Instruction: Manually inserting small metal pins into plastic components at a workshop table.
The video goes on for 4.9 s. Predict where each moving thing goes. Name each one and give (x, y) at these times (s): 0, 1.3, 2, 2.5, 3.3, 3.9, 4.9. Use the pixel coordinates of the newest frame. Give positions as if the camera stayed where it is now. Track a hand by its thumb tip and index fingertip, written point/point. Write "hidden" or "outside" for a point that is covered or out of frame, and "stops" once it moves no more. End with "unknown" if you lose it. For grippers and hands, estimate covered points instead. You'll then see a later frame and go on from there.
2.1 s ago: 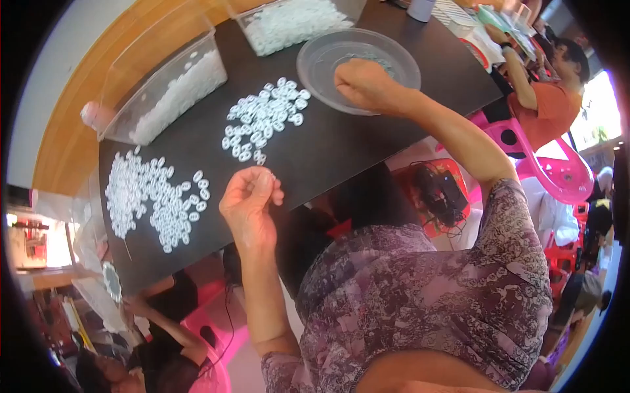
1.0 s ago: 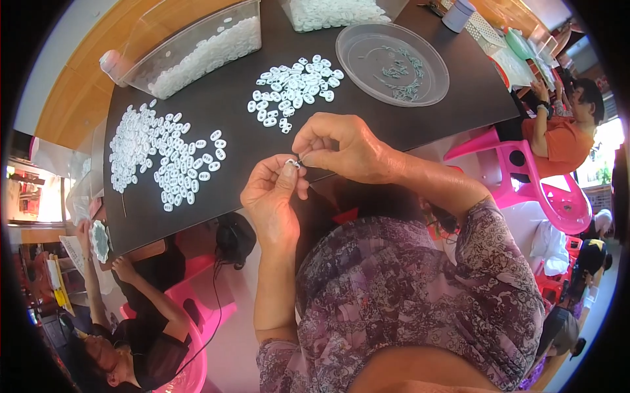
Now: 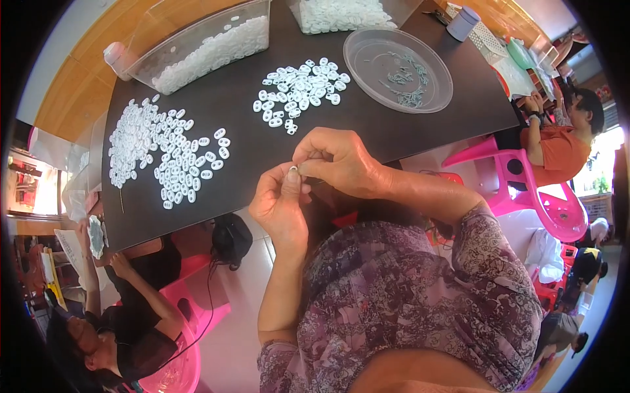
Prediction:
small white plastic insert: (293, 169) (263, 169) (270, 164) (275, 165) (281, 167) (286, 167) (292, 164)
small metal pin: (297, 165) (269, 164) (276, 161) (280, 161) (286, 163) hidden hidden
white oval plastic shell: (276, 123) (273, 134) (283, 157) (290, 153) (288, 155) (287, 162) (292, 161)
left hand: (293, 169)/(294, 166) (262, 168)/(263, 165) (266, 164)/(270, 160) (272, 166)/(271, 159) (279, 167)/(277, 163) (284, 166)/(281, 159) (284, 165)/(284, 157)
right hand: (303, 167)/(301, 160) (279, 134)/(276, 131) (289, 158)/(281, 160) (294, 153)/(285, 152) (296, 152)/(287, 148) (298, 159)/(290, 155) (302, 168)/(293, 152)

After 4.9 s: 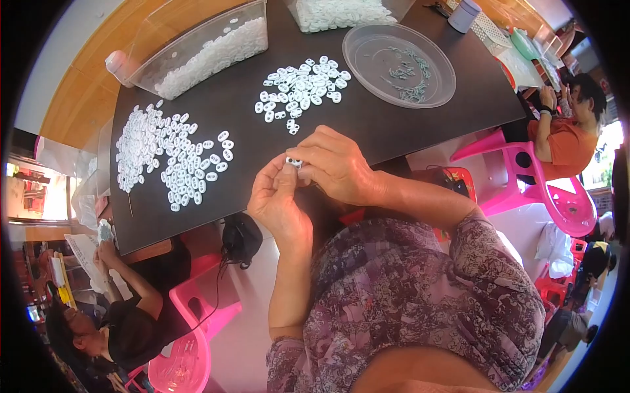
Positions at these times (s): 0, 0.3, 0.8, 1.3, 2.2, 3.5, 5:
small white plastic insert: (293, 164) (296, 160) (299, 162) (296, 164) (293, 170) (314, 110) hidden
white oval plastic shell: (293, 161) (296, 157) (299, 160) (296, 163) (293, 168) (314, 109) hidden
small white plastic insert: (290, 124) (290, 124) (290, 124) (290, 124) (290, 124) (290, 124) (290, 153)
left hand: (285, 165)/(285, 157) (290, 162)/(287, 152) (293, 165)/(288, 152) (291, 168)/(284, 153) (281, 175)/(281, 163) (280, 138)/(276, 129) (289, 152)/(288, 148)
right hand: (304, 167)/(293, 152) (308, 165)/(300, 148) (308, 169)/(304, 153) (307, 173)/(298, 152) (296, 182)/(297, 161) (319, 112)/(316, 103) (391, 56)/(387, 51)

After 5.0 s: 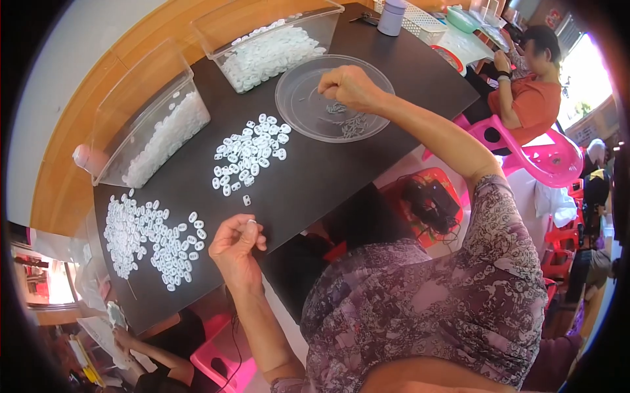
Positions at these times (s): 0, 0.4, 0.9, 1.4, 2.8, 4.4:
small white plastic insert: (252, 222) (256, 225) (256, 223) (259, 229) (262, 238) (238, 236)
small metal pin: hidden hidden hidden (263, 227) (263, 234) (241, 230)
left hand: (250, 222)/(249, 218) (255, 225)/(254, 219) (255, 223)/(256, 217) (258, 229)/(257, 224) (263, 237)/(262, 230) (238, 236)/(236, 229)
right hand: (323, 93)/(318, 89) (305, 95)/(306, 95) (305, 103)/(308, 99) (270, 225)/(269, 219) (267, 234)/(264, 228) (236, 190)/(232, 190)

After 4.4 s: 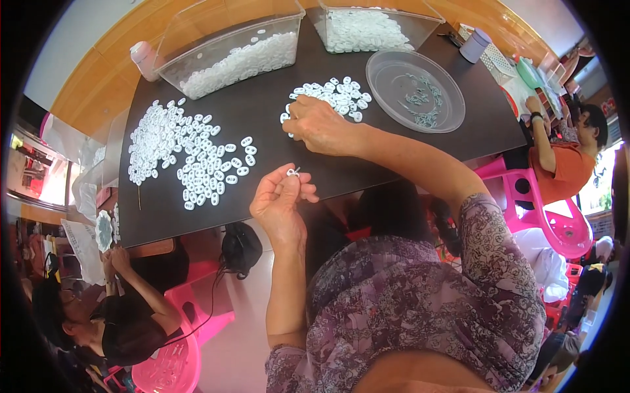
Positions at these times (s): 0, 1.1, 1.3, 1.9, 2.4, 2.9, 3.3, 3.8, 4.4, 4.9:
small white plastic insert: (292, 173) (295, 173) (290, 174) (296, 174) (304, 176) stops
white oval plastic shell: (291, 134) (300, 158) (302, 160) (308, 165) (310, 161) (307, 164) (306, 166) (304, 172) stops
right hand: (301, 133)/(298, 131) (305, 156)/(300, 153) (310, 158)/(305, 153) (317, 163)/(312, 157) (320, 159)/(318, 157) (317, 162)/(315, 161) (315, 165)/(314, 162) (316, 169)/(316, 169) (316, 183)/(312, 168) (317, 179)/(314, 167)

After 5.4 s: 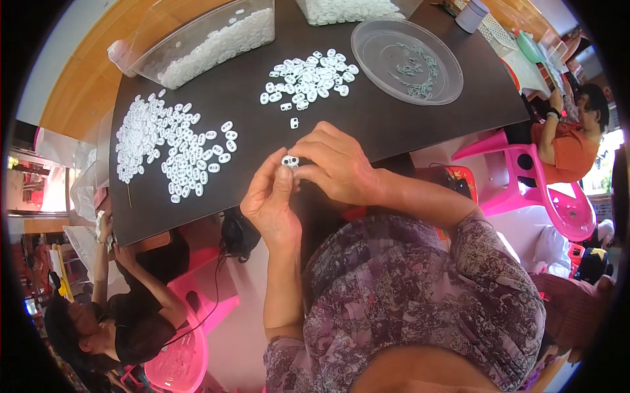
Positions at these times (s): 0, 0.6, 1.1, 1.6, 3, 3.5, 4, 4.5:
small white plastic insert: (294, 123) (294, 123) (294, 123) (294, 123) (294, 131) (290, 145) (305, 149) (306, 150)
left hand: (284, 165)/(280, 153) (281, 171)/(280, 159) (279, 172)/(279, 160) (281, 177)/(286, 169) (287, 126)/(292, 124) (295, 144)/(292, 138) (309, 150)/(304, 141) (307, 152)/(304, 148)
right hand: (300, 168)/(297, 152) (299, 170)/(295, 157) (296, 175)/(295, 158) (298, 175)/(295, 163) (343, 30)/(341, 24) (400, 58)/(399, 57) (389, 74)/(390, 72) (388, 72)/(391, 70)

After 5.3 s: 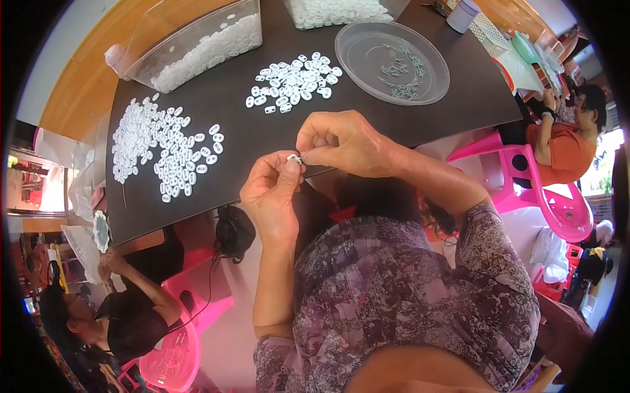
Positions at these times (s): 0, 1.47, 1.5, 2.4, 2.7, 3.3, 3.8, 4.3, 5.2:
small white plastic insert: (293, 158) (279, 167) (279, 168) (276, 171) (268, 167) (257, 161) (256, 161) (256, 160) (268, 165)
small metal pin: (300, 156) (285, 164) (285, 164) (282, 167) (276, 162) (266, 155) (266, 155) (265, 154) (274, 159)
white oval plastic shell: (250, 101) (250, 101) (250, 101) (250, 101) (250, 101) (250, 101) (261, 115) (273, 131) (276, 151)
left hand: (293, 159)/(293, 156) (283, 169)/(283, 166) (283, 169)/(282, 166) (277, 170)/(279, 165) (271, 166)/(272, 162) (260, 161)/(260, 156) unknown
right hand: (306, 159)/(306, 149) (290, 162)/(290, 154) (290, 163)/(291, 155) (288, 163)/(286, 162) (283, 159)/(283, 158) (269, 110)/(261, 106) (259, 99)/(252, 101) (274, 128)/(263, 128) (279, 148)/(271, 147)

